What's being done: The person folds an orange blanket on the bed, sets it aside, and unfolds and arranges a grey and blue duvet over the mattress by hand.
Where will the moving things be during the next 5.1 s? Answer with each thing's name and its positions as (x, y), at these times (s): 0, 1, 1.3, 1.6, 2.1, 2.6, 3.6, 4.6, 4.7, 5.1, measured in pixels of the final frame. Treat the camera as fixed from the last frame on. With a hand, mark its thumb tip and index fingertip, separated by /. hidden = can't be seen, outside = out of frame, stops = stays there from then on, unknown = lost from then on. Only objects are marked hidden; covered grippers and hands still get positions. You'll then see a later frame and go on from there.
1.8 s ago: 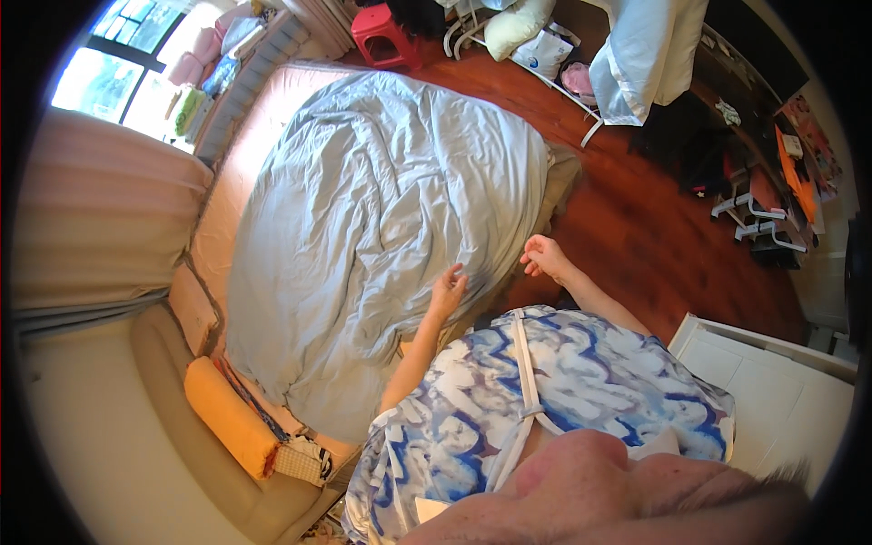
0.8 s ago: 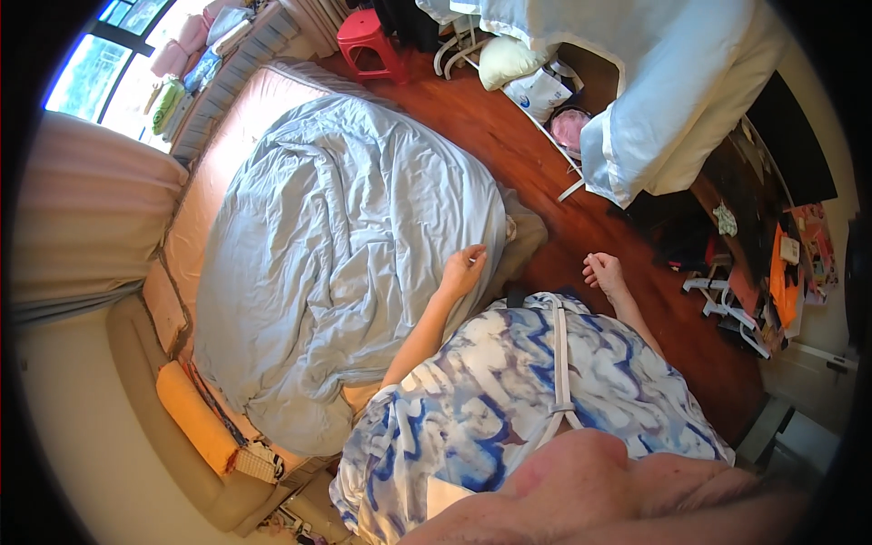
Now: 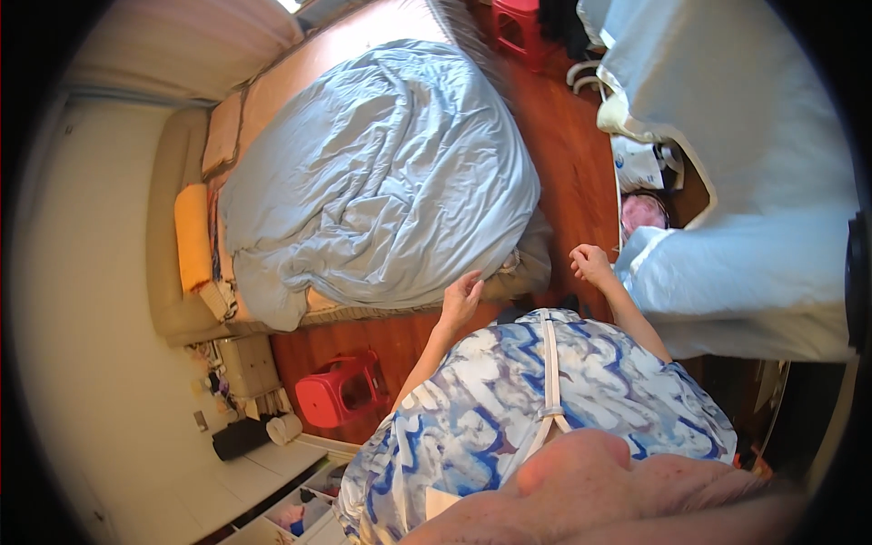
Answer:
grey and blue duvet: (388, 184) (388, 184) (388, 184) (388, 184) (388, 184) (388, 184) (354, 104) (323, 54) (323, 43) (342, 13)
left hand: (481, 283)/(478, 273) (458, 204)/(454, 202) (487, 106)/(481, 106) (491, 79)/(486, 79) (441, 57)/(440, 59) (415, 38)/(416, 43) (439, 53)/(442, 60) outside outside outside
right hand: (574, 251)/(572, 257) (489, 131)/(490, 137) (536, 42)/(535, 47) (530, 39)/(529, 45) (493, 4)/(493, 9) outside/(460, 3) (405, 48)/(411, 52) (362, 36)/(362, 47) (351, 15)/(348, 23) outside

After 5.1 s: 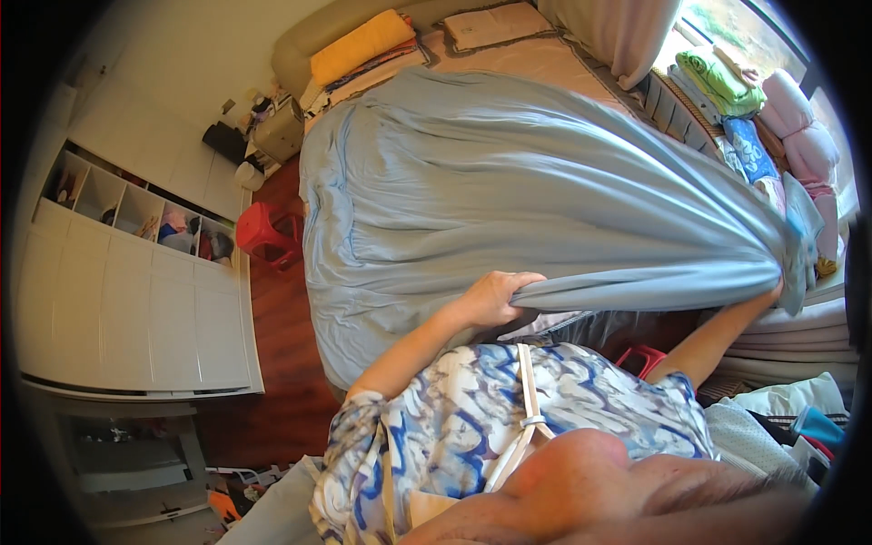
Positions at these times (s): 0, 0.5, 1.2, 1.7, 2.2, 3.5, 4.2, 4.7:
grey and blue duvet: (484, 204) (454, 219) (355, 254) (358, 247) (500, 197) (488, 234) (459, 258) (423, 268)
left hand: (526, 307)/(544, 280) (481, 314)/(490, 300) (443, 351)/(439, 343) (450, 349)/(445, 345) (572, 286)/(572, 275) (468, 346)/(464, 337) (490, 341)/(492, 333) (410, 370)/(406, 367)
right hand: (771, 259)/(765, 248) (705, 275)/(699, 272) (349, 357)/(354, 359) (391, 350)/(390, 348) (694, 221)/(696, 219) (713, 216)/(713, 217) (538, 303)/(523, 300) (535, 288)/(525, 285)

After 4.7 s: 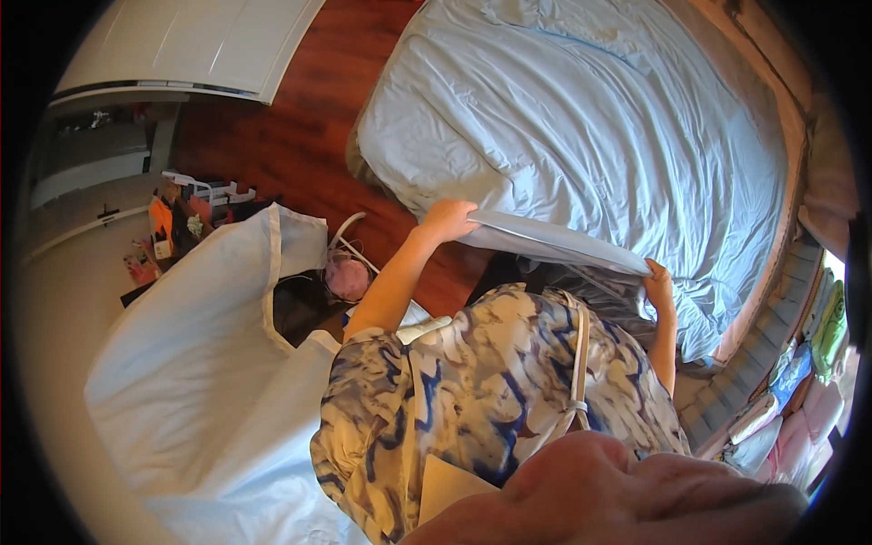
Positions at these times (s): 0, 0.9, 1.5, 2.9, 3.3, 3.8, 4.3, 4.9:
grey and blue duvet: (586, 143) (594, 97) stops
left hand: (476, 222)/(473, 213) (419, 243)/(415, 235) (326, 214)/(327, 208) (253, 128)/(259, 123) (248, 101)/(257, 94) (247, 42)/(253, 39) (256, 23)/(263, 20) outside
right hand: (646, 275)/(641, 260) (535, 257)/(536, 246) (422, 219)/(422, 211) (323, 151)/(328, 145) (319, 120)/(324, 114) (266, 59)/(272, 55) (292, 42)/(300, 40) outside

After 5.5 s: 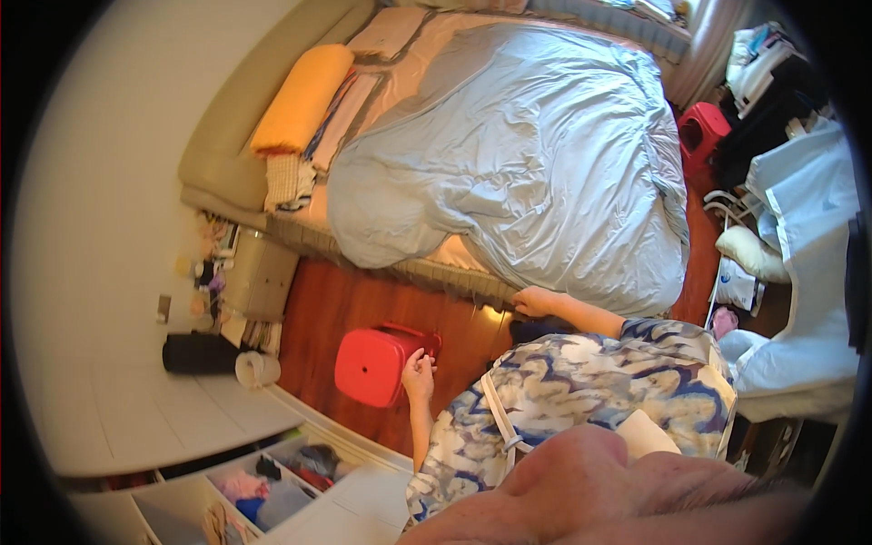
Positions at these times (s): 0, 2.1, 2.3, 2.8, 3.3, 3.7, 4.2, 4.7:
grey and blue duvet: (531, 163) (531, 163) (531, 163) (419, 129) (384, 92) (407, 94) (430, 121) (431, 128)
left hand: (426, 357)/(422, 350) (313, 205)/(312, 204) (325, 202)/(321, 198) (337, 189)/(327, 185) (321, 132)/(330, 133) (352, 124)/(352, 132) (379, 133)/(378, 126) (394, 103)/(396, 105)
right hand: (515, 309)/(513, 306) (380, 189)/(382, 187) (381, 191)/(386, 191) (352, 201)/(356, 201) (317, 157)/(320, 154) (297, 152)/(298, 150) (326, 180)/(330, 180) (337, 193)/(339, 195)

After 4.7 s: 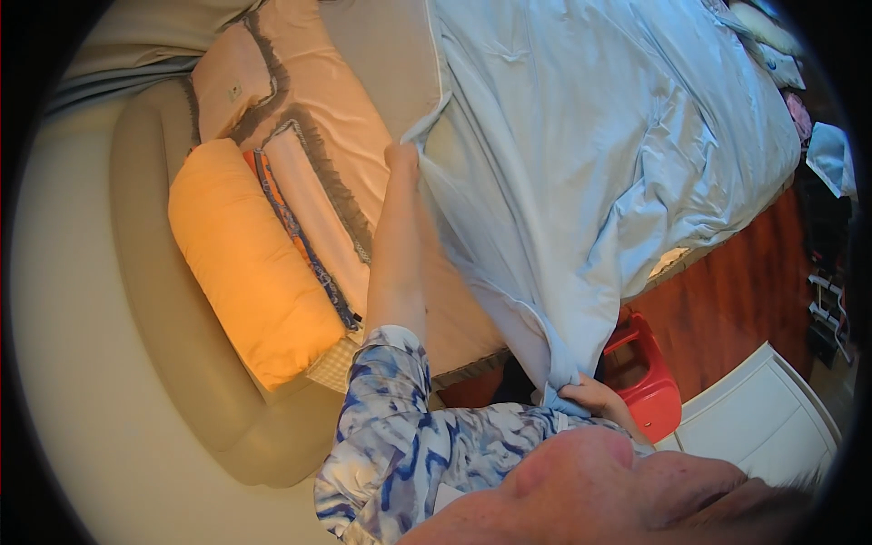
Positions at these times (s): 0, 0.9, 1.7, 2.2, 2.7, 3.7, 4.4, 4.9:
grey and blue duvet: (586, 143) (516, 160) (551, 136) (555, 141) (576, 168) (602, 151) (557, 151) (595, 156)
left hand: (412, 137)/(414, 137) (253, 209)/(239, 210) (394, 352)/(409, 335) (420, 434)/(421, 418) (445, 488)/(429, 462) (458, 492)/(452, 473) (410, 508)/(394, 495) (497, 491)/(490, 482)
right hand: (561, 394)/(549, 384) (481, 361)/(481, 357) (600, 271)/(593, 272) (692, 236)/(674, 234) (779, 252)/(771, 245) (779, 313)/(774, 304) (800, 266)/(792, 255) (800, 271)/(792, 266)

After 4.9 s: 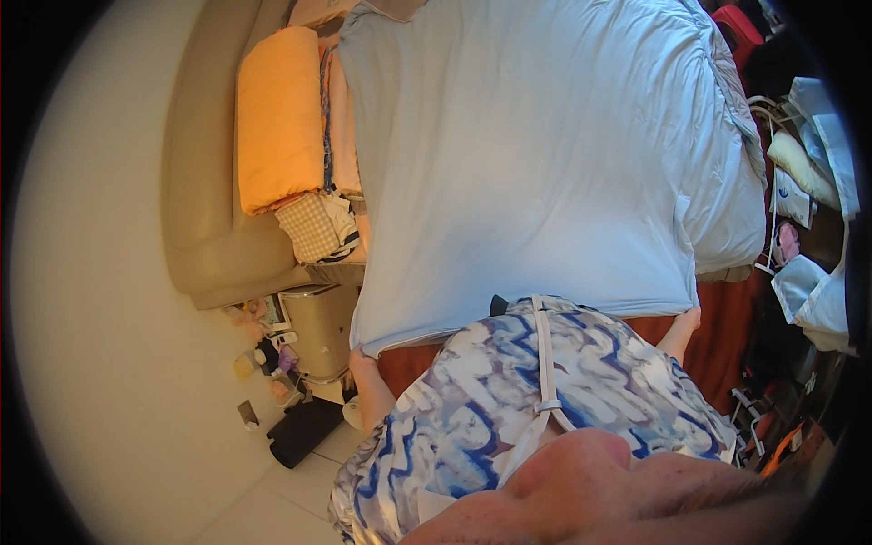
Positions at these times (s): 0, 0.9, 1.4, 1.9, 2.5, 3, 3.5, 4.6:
grey and blue duvet: (531, 157) (498, 115) (515, 102) (515, 102) (531, 125) (553, 105) (565, 110) (600, 136)
left hand: (355, 347)/(353, 341) (262, 174)/(257, 172) (384, 233)/(375, 239) (440, 205)/(435, 178) (401, 223)/(400, 221) (454, 208)/(445, 197) (533, 209)/(533, 186) (598, 217)/(607, 199)
right hand: (682, 299)/(676, 295) (670, 92)/(675, 91) (565, 214)/(575, 206) (590, 181)/(593, 163) (567, 201)/(567, 203) (561, 219)/(558, 216) (626, 217)/(628, 217) (700, 240)/(695, 246)

